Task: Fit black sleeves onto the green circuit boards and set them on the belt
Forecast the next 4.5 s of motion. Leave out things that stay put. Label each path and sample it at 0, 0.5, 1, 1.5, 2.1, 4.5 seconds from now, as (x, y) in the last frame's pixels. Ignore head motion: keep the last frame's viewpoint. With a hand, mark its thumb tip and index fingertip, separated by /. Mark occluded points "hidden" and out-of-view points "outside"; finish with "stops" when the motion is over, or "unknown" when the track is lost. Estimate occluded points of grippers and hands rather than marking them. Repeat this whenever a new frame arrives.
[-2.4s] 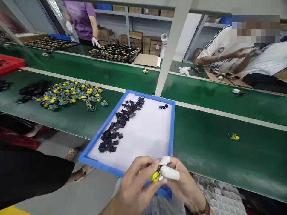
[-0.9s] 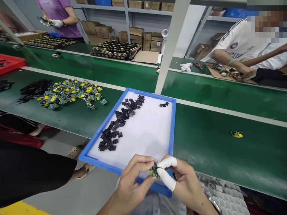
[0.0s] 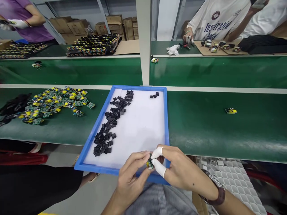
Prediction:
green circuit board with yellow transformer: (150, 164) (148, 159) (149, 159) (145, 158) (143, 157) (228, 117)
small black sleeve: (151, 158) (150, 154) (150, 155) (149, 155) (146, 155) hidden
left hand: (149, 167)/(152, 157) (147, 165)/(150, 154) (147, 164)/(151, 153) (143, 163)/(145, 152) (142, 160)/(144, 152) (120, 151)/(128, 146)
right hand: (157, 162)/(159, 170) (153, 157)/(151, 160) (158, 160)/(154, 166) (152, 165)/(147, 153) (150, 161)/(144, 158) (151, 123)/(147, 123)

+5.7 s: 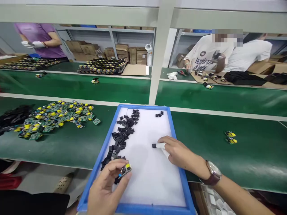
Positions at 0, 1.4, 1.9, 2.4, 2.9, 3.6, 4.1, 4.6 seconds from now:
green circuit board with yellow transformer: (126, 170) (163, 179) (168, 183) (167, 182) (166, 183) (167, 180) (167, 183) (169, 182)
small black sleeve: (154, 146) (162, 174) (163, 179) (163, 180) (163, 178) (162, 175) (162, 180) (165, 176)
left hand: (127, 172)/(123, 164) (153, 180)/(154, 166) (161, 192)/(159, 171) (160, 189)/(159, 175) (161, 190)/(159, 177) (162, 190)/(161, 175) (161, 193)/(163, 178) (159, 187)/(164, 173)
right hand: (173, 152)/(162, 153) (167, 176)/(164, 173) (166, 183)/(163, 183) (170, 186)/(161, 185) (166, 185)/(159, 183) (167, 181)/(161, 178) (166, 186)/(164, 186) (168, 183)/(161, 174)

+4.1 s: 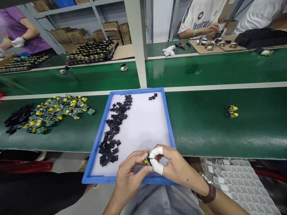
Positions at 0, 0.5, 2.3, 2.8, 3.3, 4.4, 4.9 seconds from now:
green circuit board with yellow transformer: (148, 160) (148, 158) (208, 115) hidden hidden (227, 112) (227, 112)
green circuit board with yellow transformer: (91, 112) (91, 112) (91, 112) (91, 112) hidden (132, 157) (126, 150)
right hand: (154, 162)/(151, 163) (154, 159)/(147, 152) (210, 115)/(207, 114) (213, 108)/(216, 101) (129, 124)/(130, 122) (153, 127)/(146, 131) (146, 130)/(144, 132)

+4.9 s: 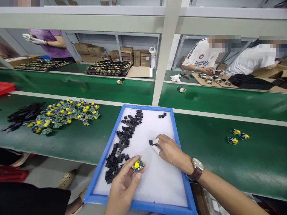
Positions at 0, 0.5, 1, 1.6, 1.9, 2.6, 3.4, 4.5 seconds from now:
green circuit board with yellow transformer: (139, 165) (151, 169) (158, 169) (160, 175) (158, 174) (158, 178) (159, 179) (163, 181)
small black sleeve: (154, 145) (157, 176) (163, 169) (165, 172) (166, 175) (161, 176) hidden (165, 177)
left hand: (141, 172)/(139, 157) (145, 167)/(150, 162) (156, 173)/(156, 163) (157, 178)/(157, 163) (156, 179)/(153, 165) (157, 188)/(153, 174) (161, 190)/(159, 180) (161, 187)/(165, 174)
right hand: (157, 146)/(155, 148) (159, 174)/(157, 173) (166, 171)/(163, 168) (168, 173)/(165, 171) (170, 177)/(167, 175) (165, 181)/(164, 182) (166, 183)/(164, 184) (166, 178)/(162, 174)

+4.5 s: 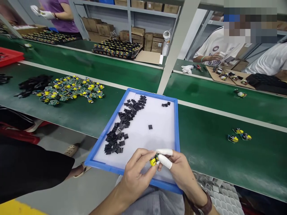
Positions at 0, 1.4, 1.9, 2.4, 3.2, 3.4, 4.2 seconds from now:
green circuit board with yellow transformer: (155, 160) (178, 138) (233, 132) (235, 129) stops
small black sleeve: (150, 127) (150, 127) (150, 127) (150, 127) hidden hidden (160, 128)
right hand: (159, 158)/(155, 154) (182, 142)/(182, 139) (236, 129)/(242, 125) (172, 132)/(169, 125) (151, 129)/(151, 132) (149, 130)/(150, 132) (161, 131)/(157, 128)

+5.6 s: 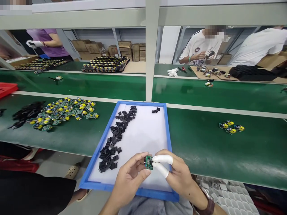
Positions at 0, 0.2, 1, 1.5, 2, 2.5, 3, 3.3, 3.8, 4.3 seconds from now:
green circuit board with yellow transformer: (149, 162) (147, 167) (146, 169) (147, 174) (145, 172) (144, 168) stops
small black sleeve: (152, 161) (150, 167) hidden hidden hidden hidden hidden hidden hidden hidden
left hand: (150, 169)/(149, 155) (148, 174)/(148, 158) (145, 176)/(146, 162) (148, 180)/(148, 165) (144, 176)/(144, 163) (145, 174)/(143, 160) (140, 177)/(140, 165) (139, 178)/(140, 166) (141, 178)/(143, 166) (142, 177)/(143, 164)
right hand: (157, 165)/(152, 162) (155, 171)/(150, 167) (152, 174)/(144, 174) (154, 178)/(152, 184) (151, 175)/(145, 175) (151, 170)/(145, 170) (148, 171)/(146, 169) (149, 173)/(146, 173) (148, 173)/(147, 174) (153, 171)/(158, 177)

